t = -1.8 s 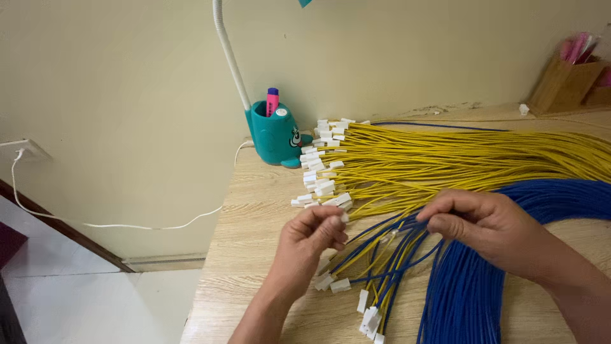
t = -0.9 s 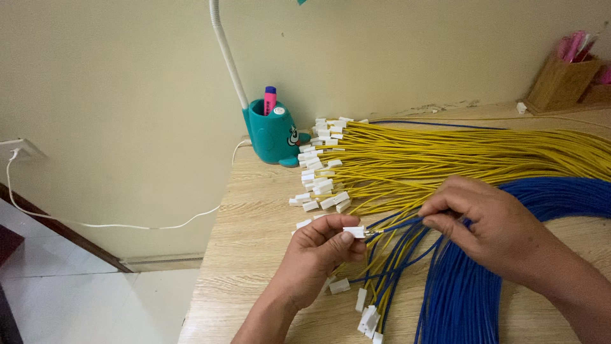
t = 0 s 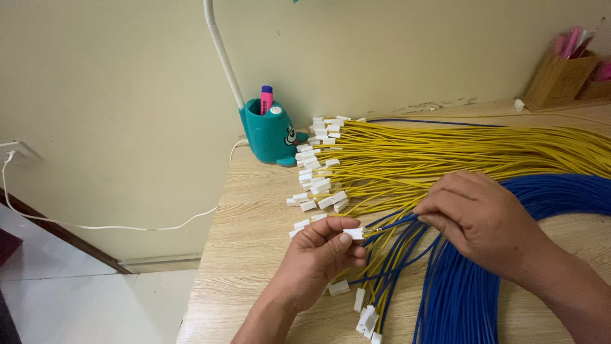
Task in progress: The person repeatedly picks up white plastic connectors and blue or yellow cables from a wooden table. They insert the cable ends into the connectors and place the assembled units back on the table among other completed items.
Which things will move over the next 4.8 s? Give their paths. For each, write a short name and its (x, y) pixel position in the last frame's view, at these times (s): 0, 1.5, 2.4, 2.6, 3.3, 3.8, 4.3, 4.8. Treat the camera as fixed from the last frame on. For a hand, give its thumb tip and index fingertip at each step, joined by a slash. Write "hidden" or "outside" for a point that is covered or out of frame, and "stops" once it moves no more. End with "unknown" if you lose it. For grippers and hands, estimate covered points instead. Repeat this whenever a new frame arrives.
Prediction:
white connector with yellow cable: (353, 234) (364, 243) (339, 264) stops
white connector with yellow cable: hidden hidden (331, 224) (330, 218) (334, 209) (348, 222) stops
blue cable: (401, 222) (382, 237) (375, 243) (375, 243) (375, 243) hidden hidden hidden
blue cable: hidden hidden (432, 260) (427, 283) (405, 299) (390, 210) (393, 210) (399, 208)
left hand: (350, 237)/(358, 225) (361, 246)/(365, 237) (332, 232)/(327, 228) (328, 225)/(324, 218) (333, 213)/(331, 210) (349, 227)/(352, 215) stops
right hand: (419, 215)/(420, 213) (386, 241)/(387, 236) (439, 259)/(434, 259) (430, 284)/(423, 282) (402, 288)/(412, 293) (417, 209)/(412, 204) (424, 207)/(421, 202) (428, 205)/(426, 199)

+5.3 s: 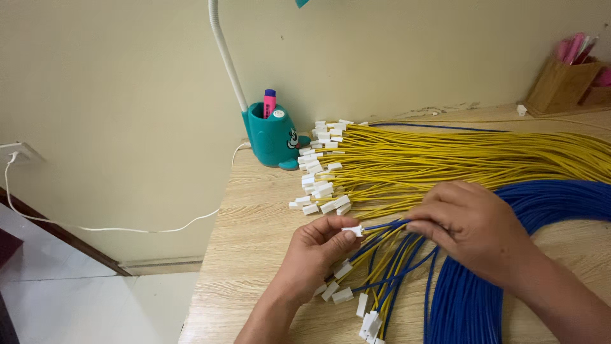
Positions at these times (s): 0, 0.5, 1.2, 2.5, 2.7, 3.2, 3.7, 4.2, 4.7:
white connector with yellow cable: (353, 231) (360, 237) (355, 237) (333, 245) stops
blue cable: (393, 225) (388, 229) (376, 234) (373, 249) stops
blue cable: hidden hidden hidden hidden hidden (421, 317) (418, 300) (404, 239) (401, 230)
left hand: (354, 236)/(357, 224) (362, 241)/(364, 230) (358, 239)/(360, 231) (340, 236)/(343, 242) (322, 232)/(325, 223) (302, 230)/(303, 221) (307, 226)/(301, 218) (315, 216)/(317, 213) (307, 211)/(312, 213)
right hand: (407, 226)/(406, 218) (395, 228)/(395, 224) (380, 231)/(379, 226) (425, 313)/(421, 317) (431, 302)/(431, 309) (424, 304)/(425, 303) (418, 289)/(428, 291) (420, 240)/(408, 239) (417, 236)/(411, 232)

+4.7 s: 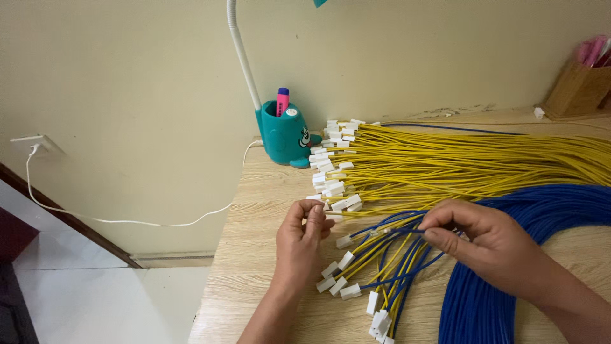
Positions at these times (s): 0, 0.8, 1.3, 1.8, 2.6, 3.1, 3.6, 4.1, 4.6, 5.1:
white connector with yellow cable: (308, 221) (341, 220) (346, 223) (349, 223) (362, 233) (364, 239) (335, 266) stops
white connector with yellow cable: hidden hidden hidden hidden hidden (337, 217) (340, 223) (340, 218) (345, 218) (349, 216)
blue cable: (412, 230) (395, 219) (391, 224) (392, 224) (381, 232) (388, 239) (374, 254) stops
blue cable: hidden hidden hidden hidden hidden hidden hidden hidden (416, 294) (387, 205)
left hand: (319, 209)/(324, 211) (340, 221)/(343, 212) (343, 223)/(349, 212) (348, 226)/(351, 213) (365, 236)/(366, 227) (326, 239)/(331, 240) (343, 234)/(340, 220) (339, 227)/(335, 215) (345, 225)/(342, 213) (350, 216)/(349, 204)
right hand: (429, 237)/(423, 232) (415, 225)/(403, 212) (408, 227)/(402, 218) (407, 227)/(402, 220) (385, 235)/(387, 233) (394, 243)/(394, 238) (418, 233)/(413, 223) (432, 317)/(433, 315) (422, 286)/(424, 296) (404, 211)/(395, 210)

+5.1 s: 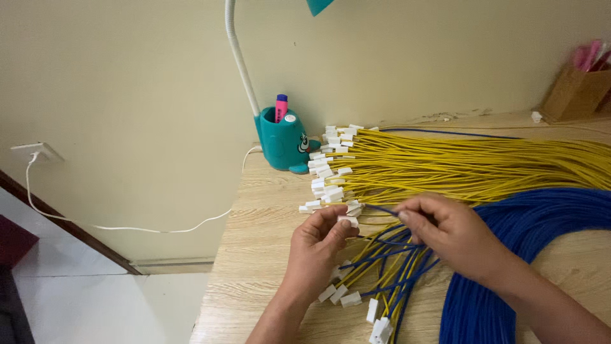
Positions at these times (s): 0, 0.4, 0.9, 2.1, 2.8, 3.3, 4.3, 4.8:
blue cable: (386, 210) (383, 224) (388, 224) (385, 224) stops
left hand: (349, 222)/(348, 210) (343, 223)/(343, 213) (340, 221)/(343, 217) (339, 216)/(346, 227) (345, 219)/(352, 229) (342, 219)/(348, 226) (347, 220)/(351, 224) (341, 218)/(352, 220)
right hand: (403, 217)/(394, 215) (396, 224)/(393, 224) (402, 225)/(402, 224) (398, 223)/(395, 218) (389, 225)/(386, 222) (390, 231)/(388, 227) stops

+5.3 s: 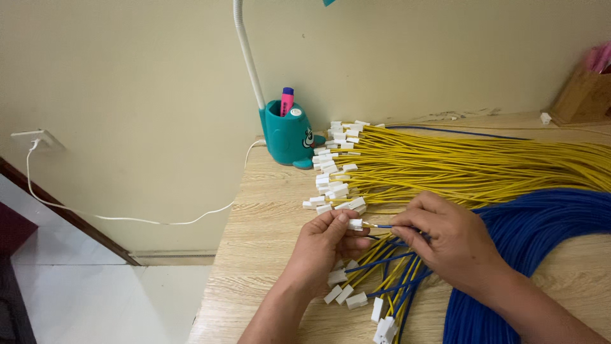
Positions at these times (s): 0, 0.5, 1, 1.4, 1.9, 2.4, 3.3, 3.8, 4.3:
white connector with yellow cable: (355, 225) (355, 224) (360, 224) (375, 223) (374, 227) (365, 221) (377, 207) (383, 210) (355, 247)
white connector with yellow cable: hidden hidden hidden hidden hidden (334, 267) (337, 265) (333, 239) (339, 202)
blue cable: (387, 226) (386, 225) (391, 226) (397, 222) (395, 227) (394, 219) (415, 208) (416, 211) (399, 265)
left hand: (346, 214)/(357, 216) (345, 212)/(358, 217) (350, 208)/(361, 216) (365, 207)/(369, 208) (371, 211)/(372, 215) (333, 214)/(334, 195) (345, 284)/(338, 263) (338, 246)/(333, 253) (334, 202)/(340, 193)
right hand: (397, 229)/(391, 224) (395, 225)/(393, 222) (398, 228)/(395, 225) (405, 224)/(403, 219) (401, 229)/(402, 226) (400, 224)/(398, 216) (423, 212)/(421, 205) (424, 216)/(421, 209) (450, 271)/(436, 264)

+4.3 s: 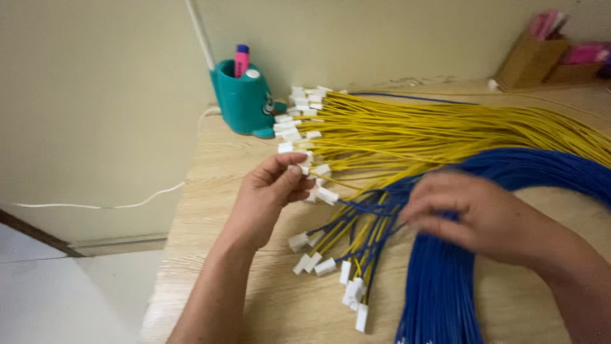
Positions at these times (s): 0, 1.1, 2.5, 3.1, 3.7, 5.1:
white connector with yellow cable: (304, 169) (322, 184) stops
blue cable: hidden (405, 186) (369, 192) (370, 190) (367, 190) (343, 188)
left hand: (298, 169)/(304, 160) (324, 179)/(334, 171) (317, 193)/(312, 185) (317, 190)/(324, 173) (319, 191)/(325, 177) (325, 192)/(326, 182)
right hand: (415, 229)/(401, 224) (418, 186)/(408, 191) (385, 196)/(386, 194) (387, 193)/(385, 191) (383, 195)/(376, 188) (351, 191)/(343, 185)

